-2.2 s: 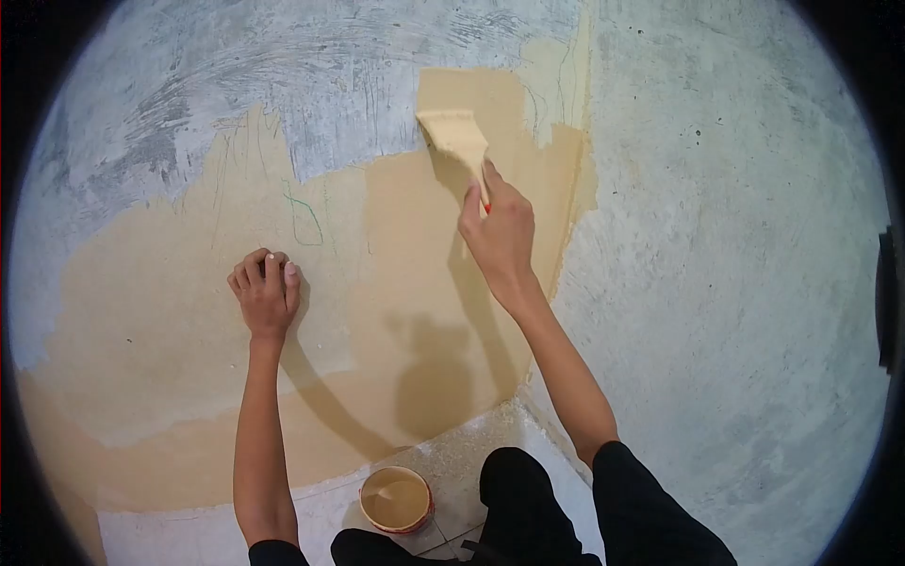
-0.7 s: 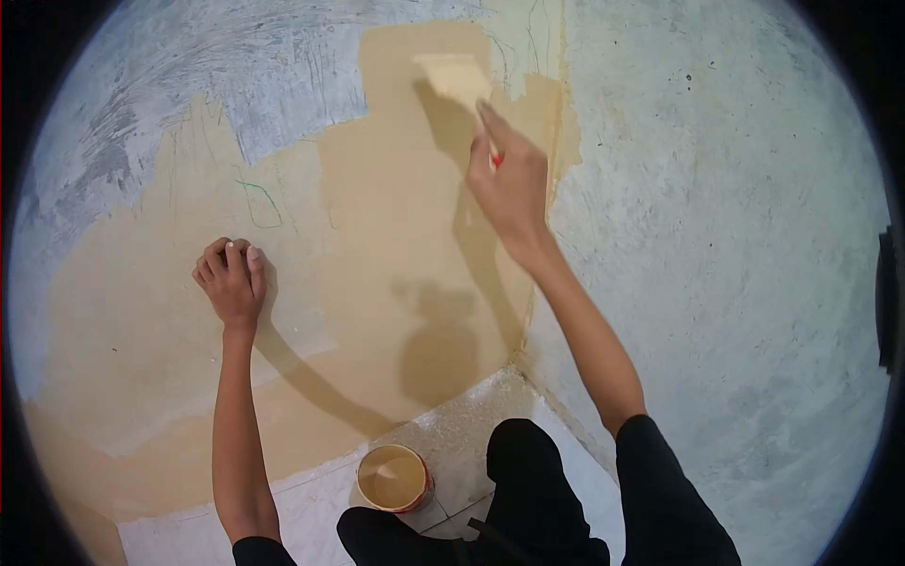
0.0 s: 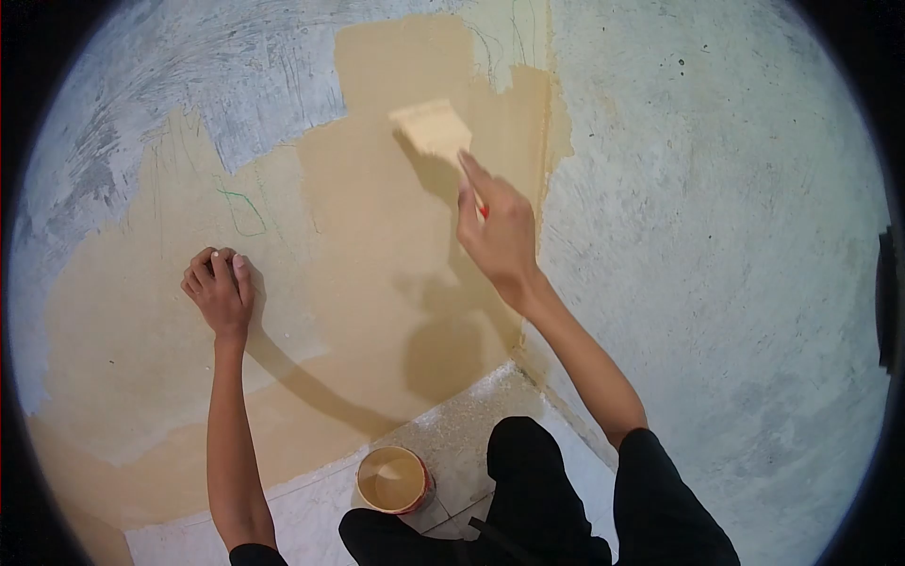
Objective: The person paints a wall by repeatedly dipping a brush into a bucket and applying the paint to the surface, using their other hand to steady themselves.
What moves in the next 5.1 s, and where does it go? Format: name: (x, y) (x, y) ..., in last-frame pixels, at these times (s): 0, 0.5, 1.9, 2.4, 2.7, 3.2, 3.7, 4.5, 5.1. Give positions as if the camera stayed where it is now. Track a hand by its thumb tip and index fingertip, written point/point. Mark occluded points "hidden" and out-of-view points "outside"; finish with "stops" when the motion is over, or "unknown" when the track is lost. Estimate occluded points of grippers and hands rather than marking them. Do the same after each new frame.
paint-covered wide paintbrush: (445, 141) (454, 268) (519, 107) (511, 120) (545, 93) (531, 67) (527, 48) (517, 105) (511, 85)
right hand: (466, 192)/(464, 158) (476, 304)/(470, 276) (547, 137)/(535, 123) (533, 154)/(524, 130) (567, 123)/(558, 119) (552, 91)/(542, 110) (551, 68)/(543, 94) (529, 123)/(537, 147) (525, 104)/(532, 130)

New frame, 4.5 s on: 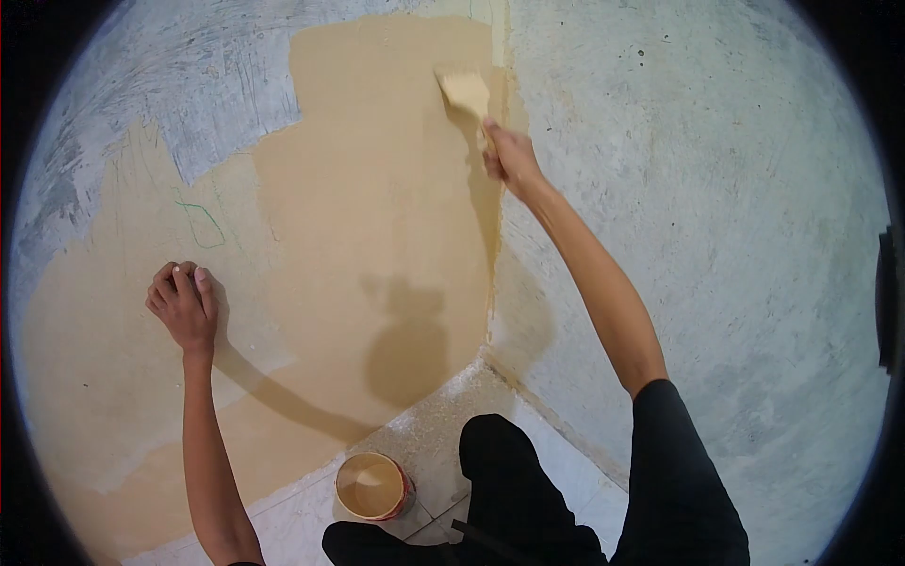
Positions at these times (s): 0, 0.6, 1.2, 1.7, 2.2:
paint-covered wide paintbrush: (472, 102) (466, 83) (505, 81) (482, 289) (385, 453)
right hand: (485, 119)/(493, 144) (480, 101)/(487, 127) (516, 104)/(507, 124) (502, 297)/(506, 316) (403, 443)/(400, 439)

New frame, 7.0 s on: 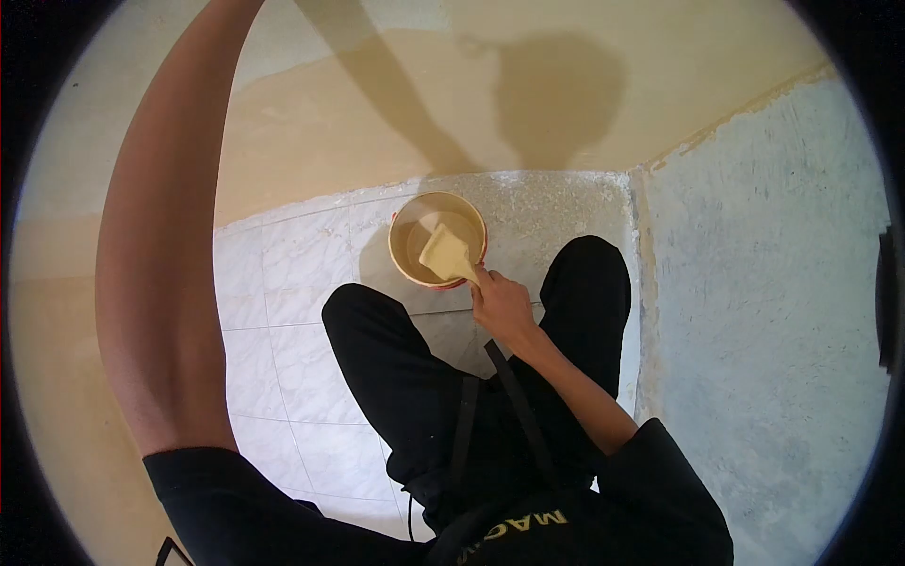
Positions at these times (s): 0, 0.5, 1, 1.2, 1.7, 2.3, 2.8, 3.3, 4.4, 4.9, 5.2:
paint-covered wide paintbrush: hidden hidden hidden (501, 214) hidden hidden hidden hidden hidden (820, 102) hidden

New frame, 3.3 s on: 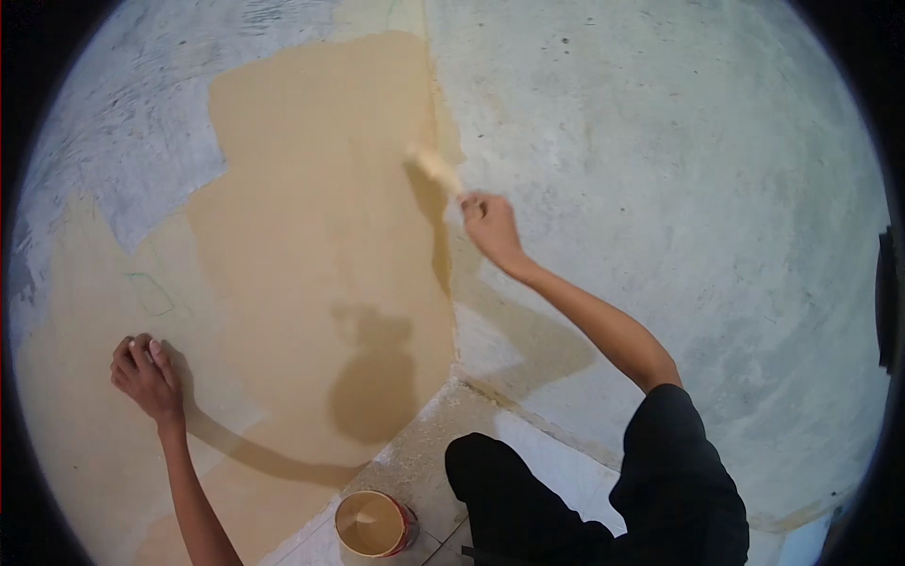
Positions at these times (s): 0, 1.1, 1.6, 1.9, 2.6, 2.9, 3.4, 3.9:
paint-covered wide paintbrush: (444, 175) (427, 119) (444, 224) (419, 76) (397, 58) (394, 135) (393, 61) (409, 103)
right hand: (463, 196)/(465, 209) (437, 147)/(441, 158) (456, 247)/(455, 252) (433, 108)/(433, 117) (412, 95)/(419, 102) (421, 158)/(429, 165) (417, 80)/(405, 101) (433, 123)/(428, 142)

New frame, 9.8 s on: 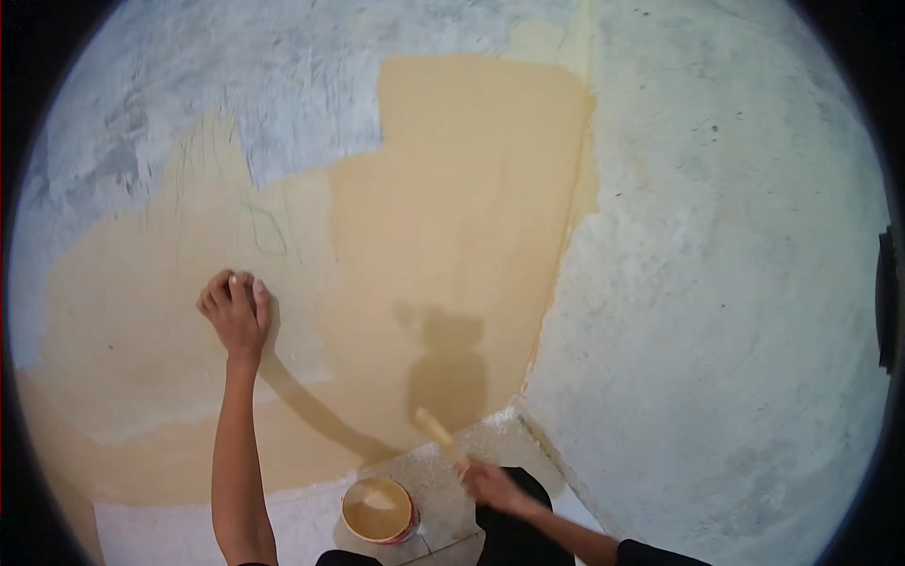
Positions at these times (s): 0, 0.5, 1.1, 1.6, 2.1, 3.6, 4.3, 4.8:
paint-covered wide paintbrush: (447, 444) (597, 95) (553, 57) (550, 56) (555, 63) (495, 90) (484, 171) (500, 84)
right hand: (464, 471)/(458, 468) (603, 130)/(595, 133) (559, 87)/(560, 99) (560, 86)/(561, 102) (569, 99)/(570, 112) (510, 118)/(517, 134) (501, 201)/(509, 214) (510, 118)/(516, 138)

